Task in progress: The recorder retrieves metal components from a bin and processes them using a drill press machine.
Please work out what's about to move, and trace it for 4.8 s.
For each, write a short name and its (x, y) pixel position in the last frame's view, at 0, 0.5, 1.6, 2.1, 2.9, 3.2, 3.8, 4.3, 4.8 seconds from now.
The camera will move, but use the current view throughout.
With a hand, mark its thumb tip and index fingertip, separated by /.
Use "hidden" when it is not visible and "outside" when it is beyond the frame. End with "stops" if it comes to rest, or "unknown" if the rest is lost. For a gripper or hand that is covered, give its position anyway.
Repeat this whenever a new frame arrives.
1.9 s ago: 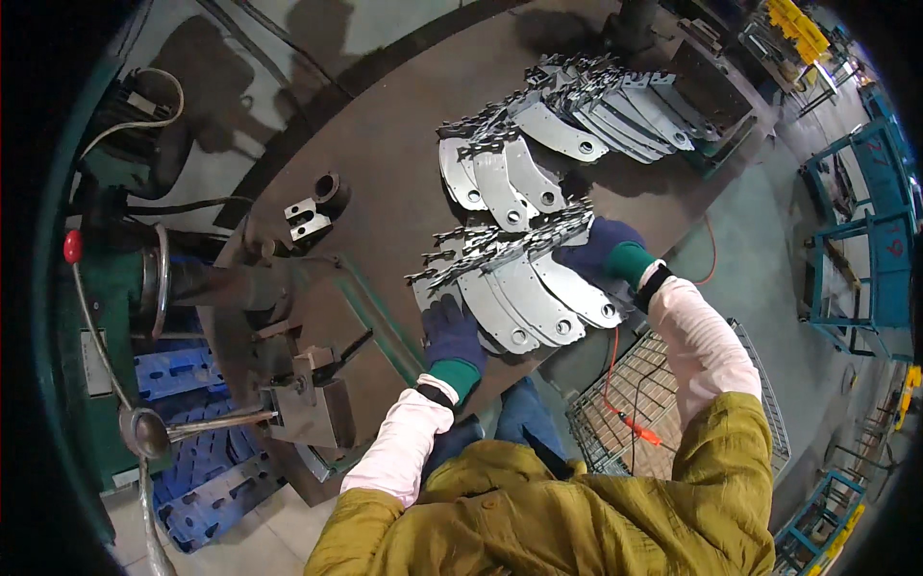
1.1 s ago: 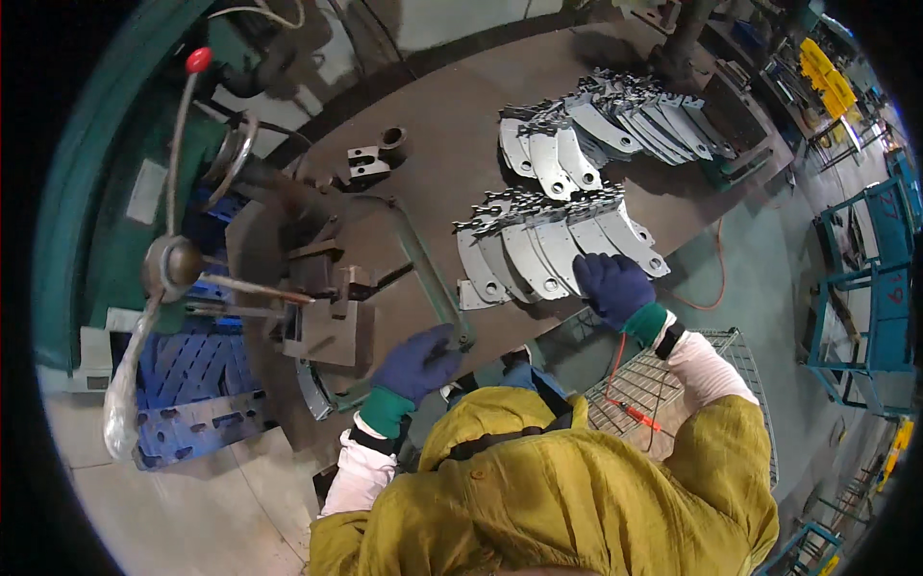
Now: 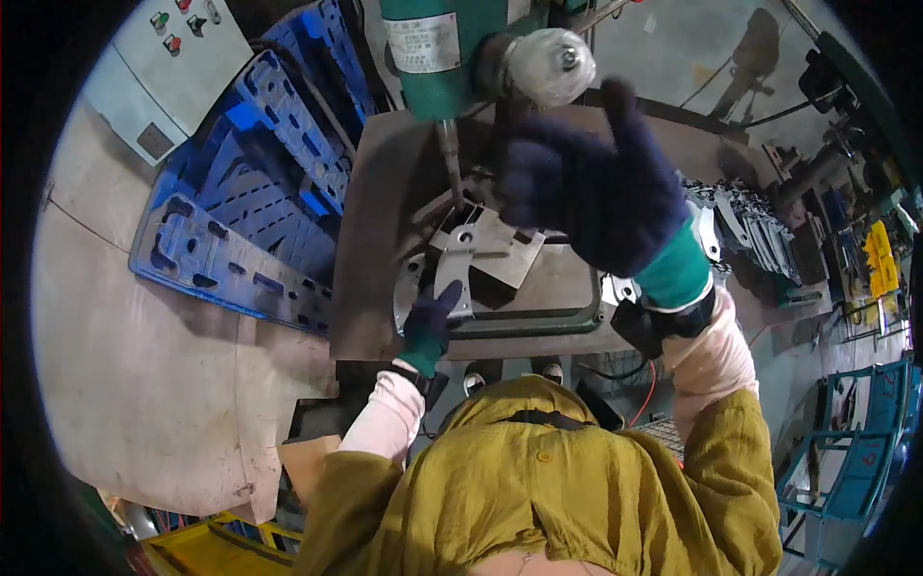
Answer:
drill press feed handle with plastic-wrapped grip: (545, 65) (551, 56) (534, 165) (552, 149) (557, 139) (563, 137) (591, 92) (531, 169) (528, 60)
curved metal plate with hole: (454, 268) (451, 241) (454, 240) (458, 238) (456, 243) (457, 244) (456, 243) (452, 242) (412, 285)
left hand: (460, 294)/(454, 288) (455, 249)/(451, 267) (454, 253)/(450, 261) (450, 256)/(435, 264) (458, 259)/(451, 265) (459, 260)/(448, 267) (460, 254)/(451, 257) (454, 249)/(450, 253) (406, 308)/(402, 303)
right hand: (612, 104)/(517, 126) (577, 3)/(484, 21) (497, 186)/(496, 185) (516, 175)/(519, 165) (534, 159)/(541, 144) (537, 150)/(542, 135) (566, 109)/(571, 96) (515, 175)/(491, 174) (607, 139)/(551, 154)

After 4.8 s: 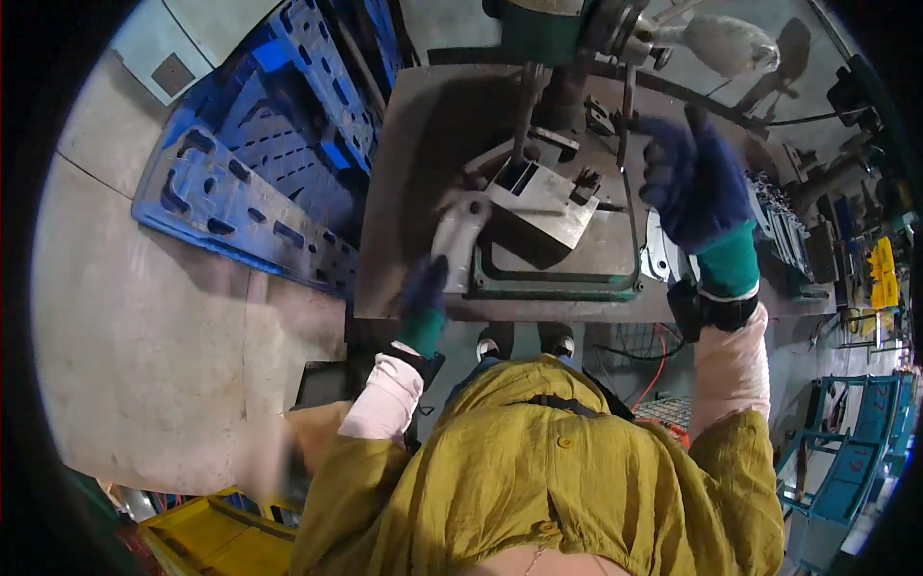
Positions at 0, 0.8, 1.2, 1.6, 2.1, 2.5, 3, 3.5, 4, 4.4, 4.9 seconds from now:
drill press feed handle with plastic-wrapped grip: (699, 40) (699, 40) (699, 40) (699, 40) (699, 40) (682, 41) (691, 44) (627, 149) (616, 119) (621, 117) (631, 119)
curved metal plate with hole: (457, 238) (443, 239) (431, 240) (448, 239) stops
curved metal plate with hole: hidden (722, 273) (717, 271) (730, 257) (592, 252) (508, 204) (503, 196) (507, 195) (497, 200) (501, 198) (506, 201)
left hand: (449, 261)/(443, 257) (459, 261)/(425, 250) (433, 255)/(398, 253) (535, 252)/(523, 231) (546, 289)/(541, 274) (511, 231)/(497, 220) (497, 205)/(501, 225) (503, 210)/(502, 212) (499, 227)/(485, 225) (502, 220)/(490, 226) (502, 218)/(498, 222)
right hand: (706, 119)/(656, 120) (709, 289)/(713, 286) (711, 300)/(718, 283) (745, 262)/(744, 252) (657, 209)/(636, 188) (752, 33)/(702, 16) (713, 12)/outside (619, 141)/(591, 131) (591, 144)/(591, 132) (605, 132)/(610, 116) (613, 125)/(615, 112)

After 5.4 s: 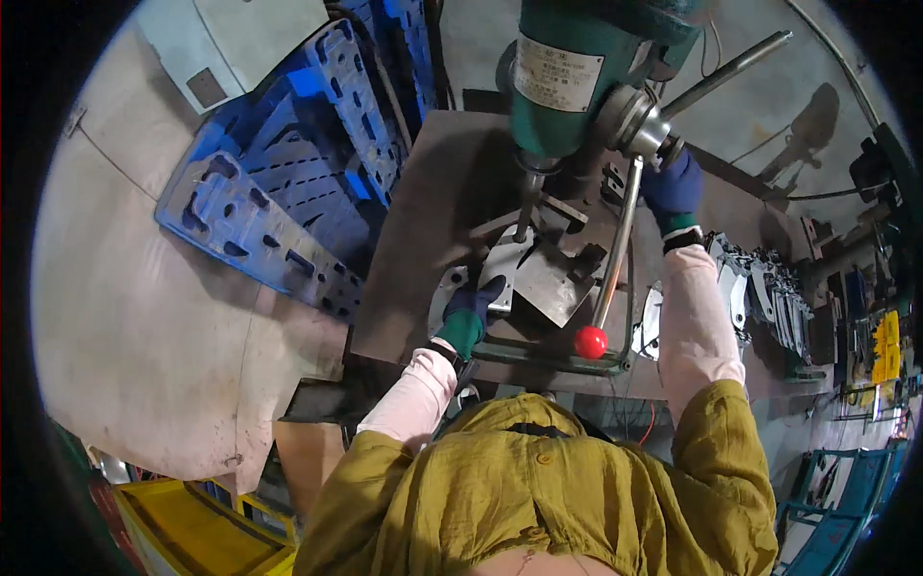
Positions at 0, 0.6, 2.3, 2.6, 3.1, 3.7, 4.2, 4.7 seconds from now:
drill press feed handle with plastic-wrapped grip: (668, 153) (615, 197) (505, 81) (505, 81) (505, 81) (505, 81) (670, 131) (638, 221)
curved metal plate with hole: (502, 266) (498, 261) (426, 293) (419, 295) (442, 298) stops
curved metal plate with hole: hidden hidden (688, 337) (684, 331) (634, 323) (544, 323) (499, 259) (499, 262)
left hand: (498, 279)/(495, 280) (500, 270)/(491, 271) (419, 308)/(399, 299) (409, 307)/(387, 295) (539, 326)/(541, 301) (516, 354)/(525, 334) (500, 288)/(494, 273) (497, 277)/(493, 276)
right hand: (642, 161)/(654, 142) (589, 229)/(586, 225) (687, 371)/(703, 355) (692, 361)/(699, 345) (673, 342)/(671, 328) (629, 292)/(616, 273) (730, 113)/(657, 86) (658, 185)/(608, 156)

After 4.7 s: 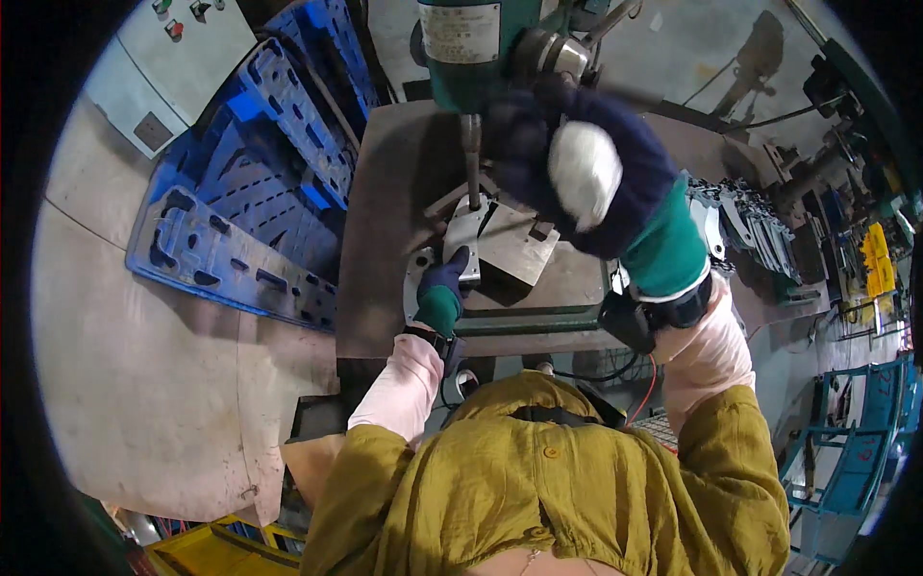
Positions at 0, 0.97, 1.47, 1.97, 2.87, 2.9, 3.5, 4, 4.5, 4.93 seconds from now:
drill press feed handle with plastic-wrapped grip: (581, 158) (575, 146) (574, 140) (601, 126) (555, 179) (563, 175) (573, 65) stops
curved metal plate with hole: (463, 238) (467, 238) (463, 243) (471, 239) (456, 239) (458, 240) (409, 288) (410, 285) (405, 284) (414, 280)
left hand: (464, 252)/(460, 253) (463, 261)/(460, 268) (462, 257)/(460, 261) (470, 253)/(463, 252) (465, 248)/(464, 255) (464, 249)/(460, 256) (401, 307)/(397, 308) (411, 304)/(388, 298) (395, 303)/(377, 305) (423, 286)/(402, 277)
right hand: (580, 107)/(523, 91) (546, 159)/(552, 151) (553, 154)/(564, 138) (583, 127)/(589, 118) (547, 173)/(523, 158) (553, 165)/(530, 134) (646, 180)/(603, 190) (697, 271)/(694, 269) (678, 310)/(677, 292) (666, 303)/(668, 291)

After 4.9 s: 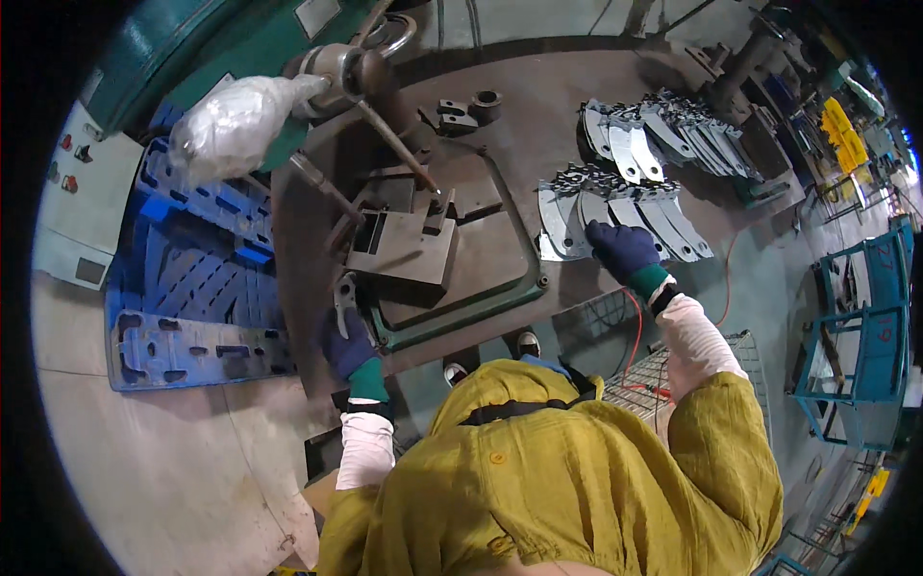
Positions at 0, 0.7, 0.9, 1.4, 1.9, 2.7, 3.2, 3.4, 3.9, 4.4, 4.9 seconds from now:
drill press feed handle with plastic-wrapped grip: (248, 118) (248, 118) (248, 118) (256, 106) (281, 134) (394, 140) (408, 128) (403, 133) (423, 122) (424, 71) (372, 191)
curved metal plate with hole: (596, 216) (523, 240) (444, 298) (359, 269) (362, 259) (370, 254) (371, 255) (365, 262) (364, 262) (354, 266) (369, 256)
left hand: (354, 314)/(334, 312) (420, 308)/(406, 277) (440, 320)/(443, 289) (365, 277)/(376, 282) (369, 265)/(377, 278) (375, 266)/(365, 277) (378, 272)/(370, 278) (369, 271)/(375, 281) (368, 274)/(374, 278) (364, 268)/(358, 282) (370, 264)/(376, 266)
right hand: (602, 247)/(600, 234) (558, 184)/(548, 182) (480, 237)/(459, 226) (314, 14)/(207, 120) (277, 72)/(217, 138) (382, 184)/(379, 171) (394, 151)/(395, 136) (390, 152)/(389, 135) (414, 135)/(409, 112) (413, 99)/(409, 72) (358, 216)/(345, 199)

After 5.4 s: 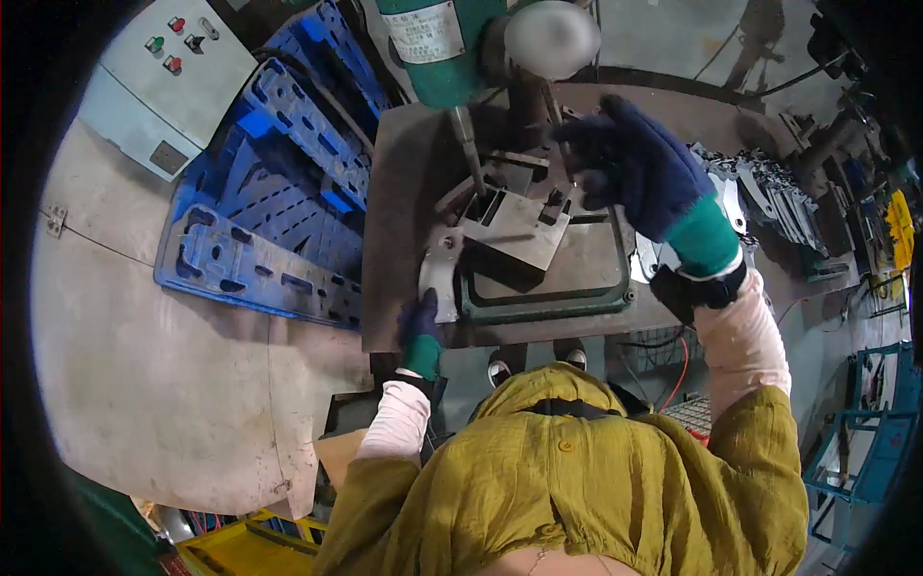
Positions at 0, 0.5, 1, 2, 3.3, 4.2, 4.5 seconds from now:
drill press feed handle with plastic-wrapped grip: (548, 40) (548, 40) (548, 40) (548, 40) (549, 164) (566, 130) (570, 128)
curved metal plate with hole: hidden hidden (736, 273) (536, 275) (479, 228) stops
left hand: (431, 289)/(432, 289) (424, 291)/(414, 295) (430, 292)/(414, 286) (522, 314)/(519, 297) (482, 241)/(486, 251) (493, 269)/(469, 251) (485, 251)/(477, 246)
right hand: (634, 110)/(585, 120) (740, 241)/(725, 243) (725, 292)/(729, 275) (577, 226)/(564, 205) (528, 144)/(473, 145) (541, 167)/(535, 151) (548, 152)/(549, 139)

